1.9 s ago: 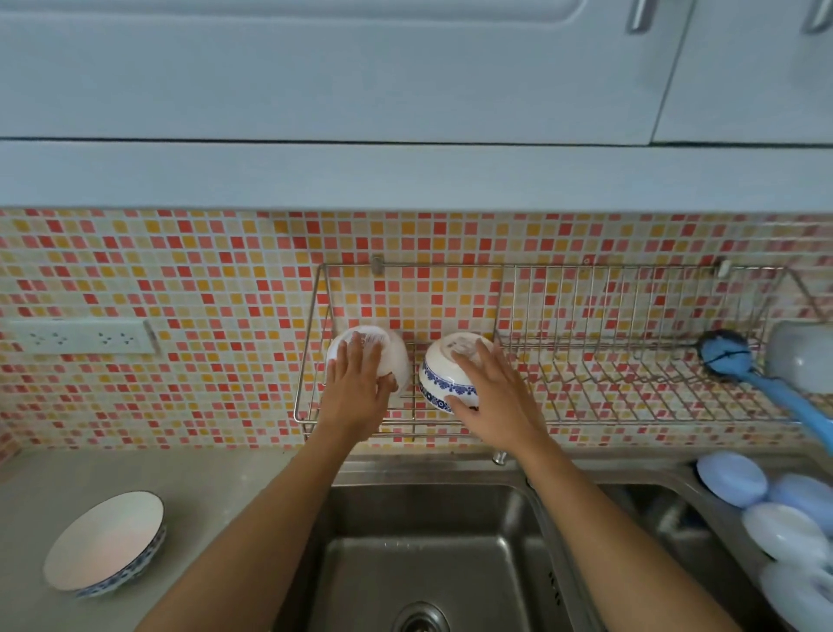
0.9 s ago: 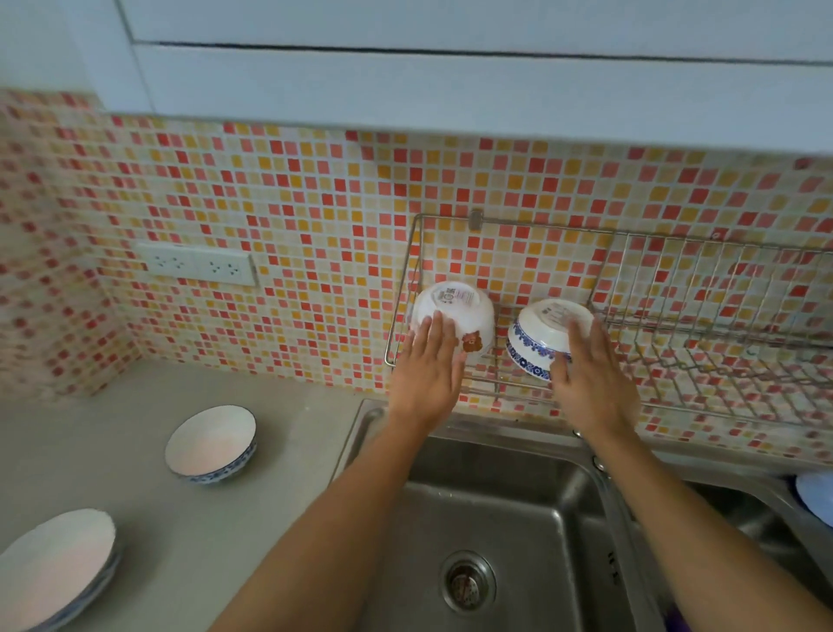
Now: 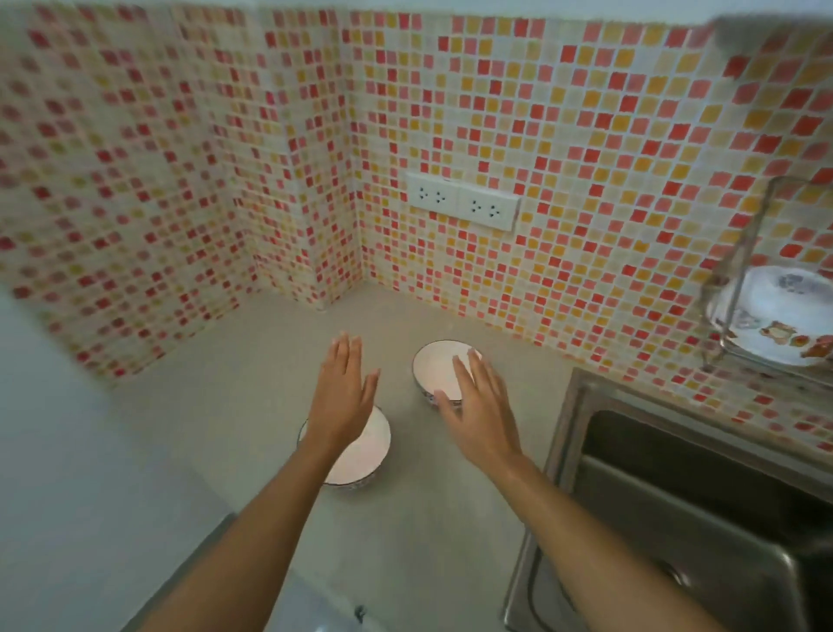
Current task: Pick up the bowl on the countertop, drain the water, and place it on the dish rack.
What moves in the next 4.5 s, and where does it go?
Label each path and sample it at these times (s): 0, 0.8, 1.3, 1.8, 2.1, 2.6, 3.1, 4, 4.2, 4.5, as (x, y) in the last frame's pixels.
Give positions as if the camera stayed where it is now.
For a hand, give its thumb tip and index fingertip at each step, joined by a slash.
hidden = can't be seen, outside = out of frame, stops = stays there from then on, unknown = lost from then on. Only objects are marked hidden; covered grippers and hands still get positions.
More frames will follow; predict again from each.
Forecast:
white bowl with blue floral pattern: (350, 447) (401, 434) (625, 513) (788, 619) (820, 622) (805, 600) (786, 588) outside outside outside
left hand: (373, 369)/(353, 339) (366, 412)/(375, 411) (577, 463)/(580, 461) (657, 605)/(621, 558) (646, 624)/(606, 569) (645, 631)/(607, 574) (644, 629)/(610, 570) (778, 474)/(763, 425) outside/(827, 325) (805, 345)/(771, 293)
right hand: (438, 388)/(458, 355) (429, 466)/(430, 444) (638, 546)/(630, 527) outside outside outside outside outside outside outside

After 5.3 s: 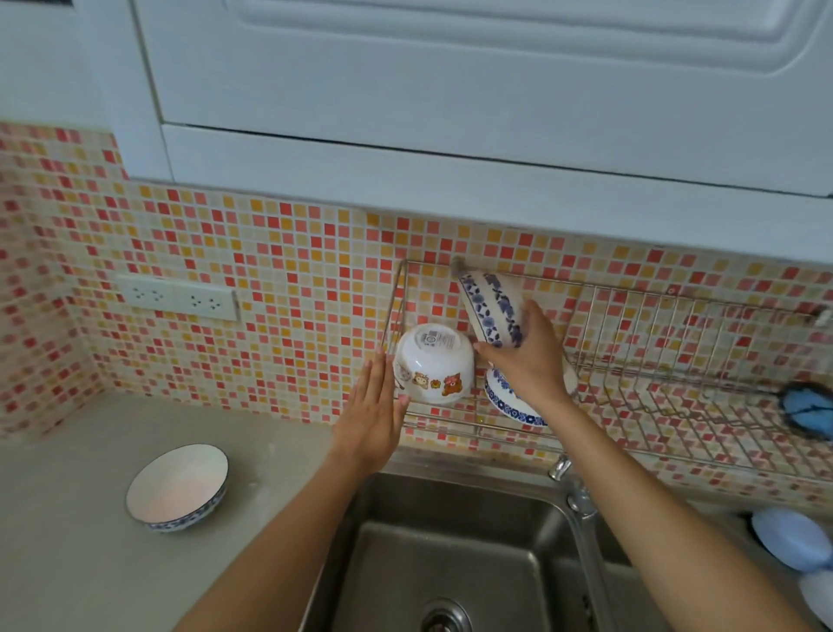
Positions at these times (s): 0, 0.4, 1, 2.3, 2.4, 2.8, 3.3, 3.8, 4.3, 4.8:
white bowl with blue floral pattern: (495, 309) (443, 345) (430, 360) stops
white bowl with blue floral pattern: (178, 487) (178, 487) (178, 487) (178, 487) (178, 487) (178, 487) (179, 485) (179, 501) (293, 560) outside
left hand: (407, 396)/(388, 355) (406, 395)/(388, 356) (405, 395)/(391, 355) (361, 444)/(339, 399) (323, 447)/(297, 407) (160, 484)/(127, 460) (141, 505)/(113, 491) (131, 498)/(137, 490) (242, 534)/(260, 526) (365, 607)/(384, 623)
right hand: (472, 340)/(511, 304) (440, 383)/(463, 318) (442, 399)/(438, 341) (466, 382)/(492, 344) (434, 389)/(459, 349) (236, 471)/(245, 443) (175, 500)/(219, 485) (191, 532)/(194, 522) (309, 584)/(307, 571) outside

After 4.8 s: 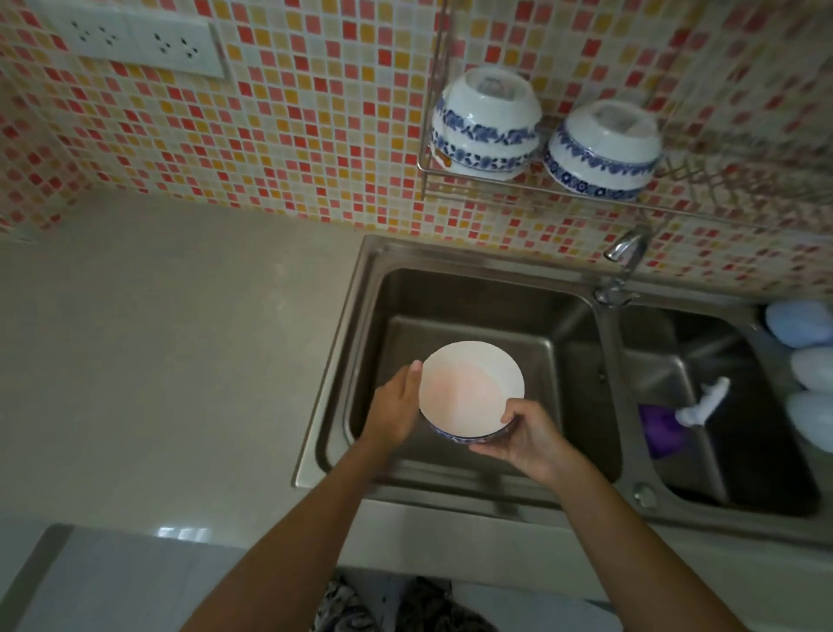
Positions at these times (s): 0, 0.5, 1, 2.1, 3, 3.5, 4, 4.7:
white bowl with blue floral pattern: (471, 391) (513, 412) (519, 405) (531, 398) (584, 247) (656, 102) (641, 23) (650, 42)
left hand: (418, 363)/(432, 377) (432, 439)/(406, 413) (429, 441)/(405, 412) (429, 439)/(406, 403) (494, 179)/(476, 124) (488, 185)/(471, 128) (485, 186)/(470, 132) (546, 171)/(523, 110)
right hand: (499, 421)/(481, 402) (527, 439)/(526, 416) (521, 438)/(542, 400) (532, 420)/(559, 398) (625, 261)/(603, 254) (708, 123)/(682, 117) (661, 29)/(667, 39) (667, 47)/(672, 55)

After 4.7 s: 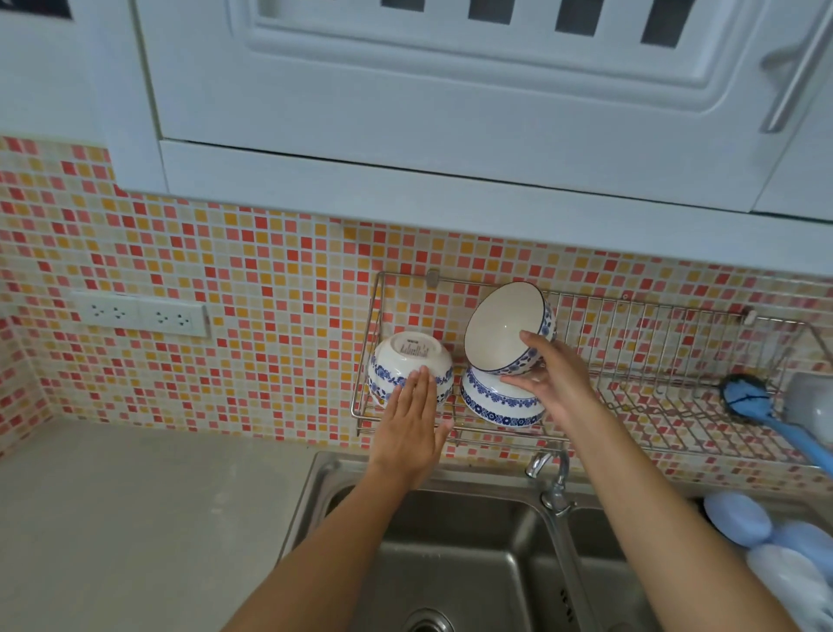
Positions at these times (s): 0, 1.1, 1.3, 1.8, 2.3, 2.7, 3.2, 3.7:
white bowl with blue floral pattern: (509, 328) (505, 371) (506, 372) (499, 377) (500, 375) stops
left hand: (452, 417)/(431, 371) (452, 405)/(432, 362) (454, 406)/(434, 362) (453, 408)/(434, 365) (435, 393)/(413, 346) (431, 393)/(423, 354) (424, 385)/(421, 349) (429, 389)/(409, 346)
right hand: (516, 337)/(526, 335) (508, 406)/(525, 343) (507, 411)/(522, 346) (508, 411)/(505, 352) (494, 405)/(509, 357) (495, 399)/(523, 364) (496, 396)/(518, 355) (513, 404)/(537, 360)

